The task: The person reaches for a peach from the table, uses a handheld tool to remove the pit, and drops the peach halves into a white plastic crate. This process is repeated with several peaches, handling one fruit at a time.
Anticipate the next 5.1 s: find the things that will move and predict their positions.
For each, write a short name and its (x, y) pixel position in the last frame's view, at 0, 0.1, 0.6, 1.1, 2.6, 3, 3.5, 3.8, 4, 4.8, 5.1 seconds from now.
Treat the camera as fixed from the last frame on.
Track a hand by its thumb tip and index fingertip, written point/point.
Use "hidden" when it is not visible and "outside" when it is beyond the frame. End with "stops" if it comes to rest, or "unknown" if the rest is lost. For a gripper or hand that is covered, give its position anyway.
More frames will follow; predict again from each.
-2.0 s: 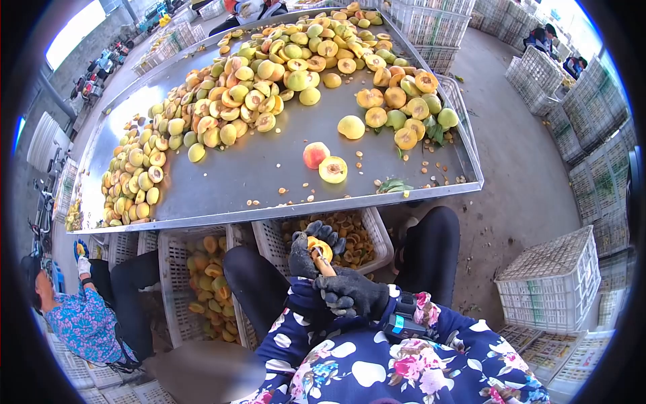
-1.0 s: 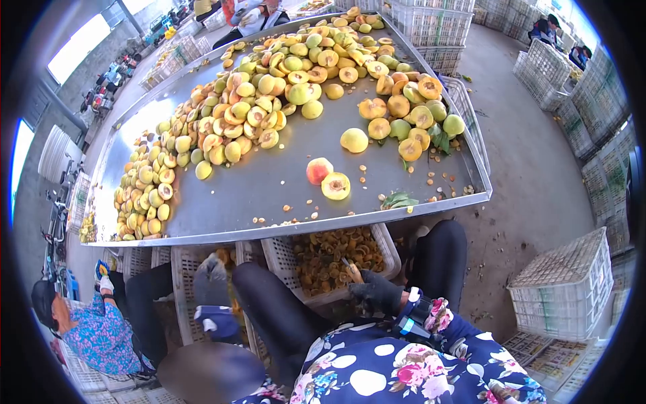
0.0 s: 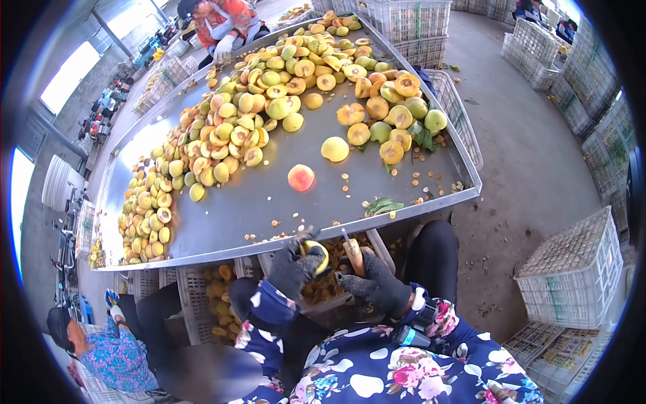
wooden-handled pitting tool: (354, 256) (340, 257) (334, 257) (330, 285) (319, 302) (315, 305) (310, 304) (319, 307) (315, 307) (305, 305) (302, 303)
yellow peach half: (316, 257) (323, 266) (318, 273) (307, 280) (314, 288) (314, 290) (315, 285) (322, 287) (313, 290) (304, 286) (307, 282)
left hand: (318, 254)/(317, 233) (323, 268)/(322, 247) (308, 274)/(320, 261) (288, 263)/(309, 254) (305, 274)/(309, 271) (306, 274)/(313, 270) (300, 272)/(307, 267) (312, 273)/(316, 270) (302, 273)/(316, 269) (283, 273)/(299, 263) (289, 271)/(302, 263)
right hand: (341, 281)/(343, 262) (329, 285)/(335, 261) (328, 281)/(325, 270) (332, 299)/(335, 286) (325, 321)/(326, 311) (316, 323)/(318, 320) (311, 319)/(315, 323) (318, 326)/(320, 318) (316, 324)/(319, 325) (302, 319)/(307, 320) (300, 318)/(303, 318)

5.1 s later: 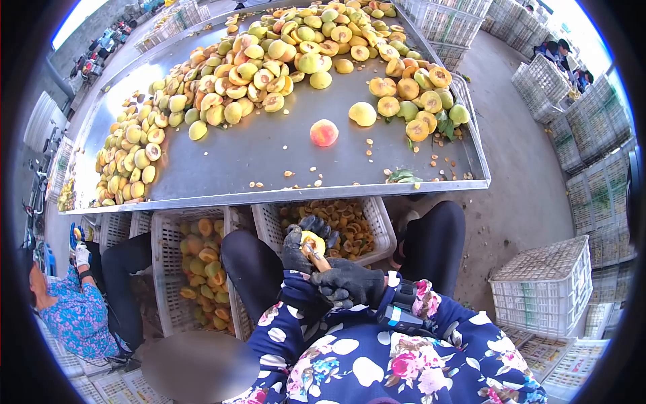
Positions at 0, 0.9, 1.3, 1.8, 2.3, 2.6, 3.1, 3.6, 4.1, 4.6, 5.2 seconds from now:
wooden-handled pitting tool: (320, 263) (351, 240) (351, 246) (354, 236) (376, 231) (360, 238) (347, 238) (338, 245) (339, 250) (338, 253) (326, 254)
yellow peach half: (312, 244) (240, 255) hidden hidden hidden hidden hidden hidden hidden hidden hidden
red-skinned peach half: (324, 133) (324, 133) (324, 133) (327, 132) (306, 195) (329, 218) (331, 227) (321, 233) (320, 235) (321, 236) (313, 236)
left hand: (294, 229)/(309, 223) (224, 239)/(235, 228) (289, 149)/(284, 139) (326, 119)/(339, 126) (284, 170)/(324, 166) (317, 207)/(336, 191) (313, 208)/(334, 195) (301, 219)/(319, 207) (296, 222)/(313, 205) (304, 221)/(318, 207) (291, 217)/(313, 208)
right hand: (317, 279)/(318, 280) (351, 257)/(355, 247) (351, 261)/(353, 254) (358, 251)/(357, 247) (374, 254)/(370, 244) (363, 263)/(363, 247) (354, 261)/(353, 252) (345, 270)/(346, 254) (342, 274)/(342, 266) (334, 279)/(324, 272) (326, 274)/(327, 270)

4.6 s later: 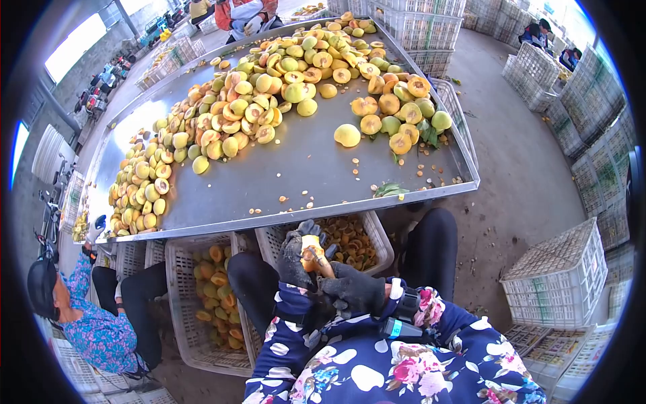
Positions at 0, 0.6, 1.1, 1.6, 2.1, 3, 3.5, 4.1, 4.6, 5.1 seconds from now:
wooden-handled pitting tool: (323, 266) (317, 268) (311, 264) (315, 261) (328, 263) (344, 247) (340, 250) (363, 206) (363, 213) (339, 226)
yellow-green peach half: hidden hidden hidden hidden hidden hidden (283, 145) (344, 214) (344, 221) (316, 226)
left hand: (294, 240)/(307, 226) (286, 238)/(305, 228) (287, 236)/(309, 231) (289, 238)/(310, 226) (303, 242)/(308, 235) (252, 131)/(251, 133) (292, 152)/(287, 138) (339, 220)/(334, 200) (340, 230)/(333, 214) (309, 224)/(316, 209)
right hand: (320, 289)/(313, 284) (317, 286)/(319, 283) (311, 277)/(314, 286) (317, 270)/(315, 279) (329, 274)/(329, 282) (343, 263)/(345, 265) (345, 260)/(341, 260) (353, 225)/(346, 212) (349, 228)/(341, 223) (333, 236)/(324, 237)

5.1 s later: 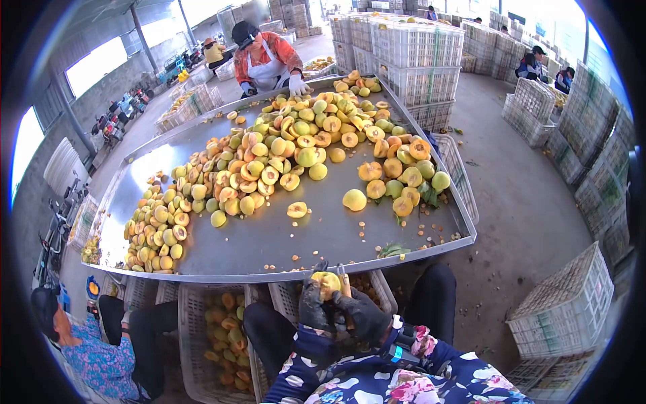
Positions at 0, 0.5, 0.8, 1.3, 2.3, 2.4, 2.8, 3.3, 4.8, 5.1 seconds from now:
wooden-handled pitting tool: (345, 285) (338, 303) (336, 305) (331, 309) (316, 306) (314, 304) (315, 307) (317, 309) (324, 296) (351, 310)
yellow-green peach half: (325, 284) (318, 295) (320, 299) (322, 298) (310, 297) (311, 297) (310, 299) (312, 300) (315, 294) hidden
left hand: (319, 282)/(325, 269) (301, 282)/(319, 270) (300, 286)/(317, 276) (310, 290)/(319, 283) (307, 283)/(317, 282) (305, 284)/(316, 282) (305, 292)/(312, 286) (311, 290)/(320, 287) (304, 289)/(307, 287) (245, 293)/(246, 292)
right hand: (340, 293)/(332, 294) (341, 320)/(342, 306) (339, 321)/(340, 309) (334, 330)/(336, 312) (316, 322)/(316, 317) (314, 321)/(314, 316) (317, 322)/(321, 316) (318, 324)/(318, 323) (321, 311)/(324, 312) (353, 321)/(354, 313)

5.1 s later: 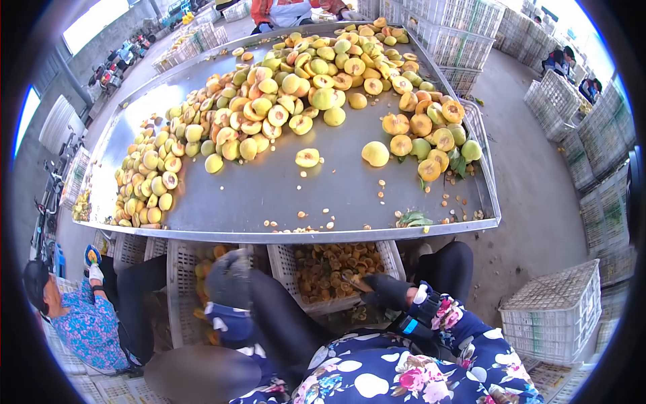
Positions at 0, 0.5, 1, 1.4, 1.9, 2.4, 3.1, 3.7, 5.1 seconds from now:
wooden-handled pitting tool: (360, 283) (359, 287) (356, 282) (363, 277) (353, 279) (357, 293) (354, 301) (363, 292) (273, 92)
yellow peach half: (308, 158) (308, 159) (298, 172) (322, 261) (336, 276) (343, 291) (342, 290) (343, 282) hidden
left hand: (242, 259)/(242, 257) (294, 153)/(284, 159) (289, 160)/(308, 152) (315, 239)/(335, 232) (315, 250)/(347, 252) (336, 256)/(362, 268) (336, 268)/(351, 273) (337, 260)/(347, 260) (208, 125)/(206, 121)
right hand: (363, 297)/(363, 285) (361, 298)/(357, 284) (365, 293)/(358, 284) (372, 294)/(368, 278) (364, 298)/(359, 283) (370, 304)/(370, 297) (359, 316)/(361, 314) (363, 305)/(359, 310) (281, 101)/(276, 88)

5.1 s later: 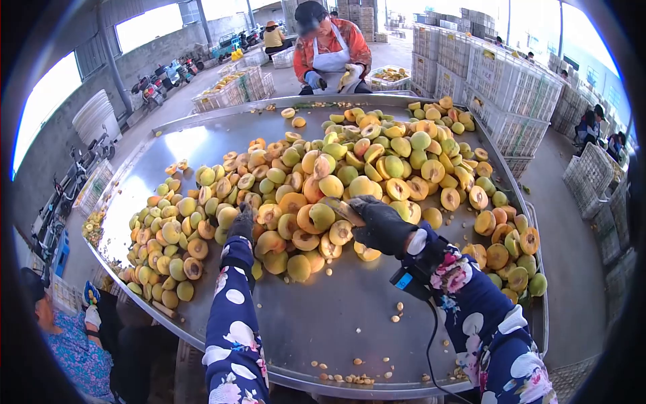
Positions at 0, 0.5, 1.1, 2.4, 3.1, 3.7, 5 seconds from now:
wooden-handled pitting tool: (346, 212) (323, 191) hidden (462, 402) outside outside outside
bunch of peach halves: (303, 230) (315, 243) (357, 331) (389, 331) stops
left hand: (247, 211)/(244, 203) (289, 219)/(290, 199) (354, 292)/(358, 266) (413, 379)/(415, 351) (389, 359)/(388, 343) (377, 278)/(382, 272) (430, 360)/(420, 337)
right hand: (357, 228)/(351, 207) (341, 202)/(329, 188) (392, 294)/(375, 276) outside outside outside outside

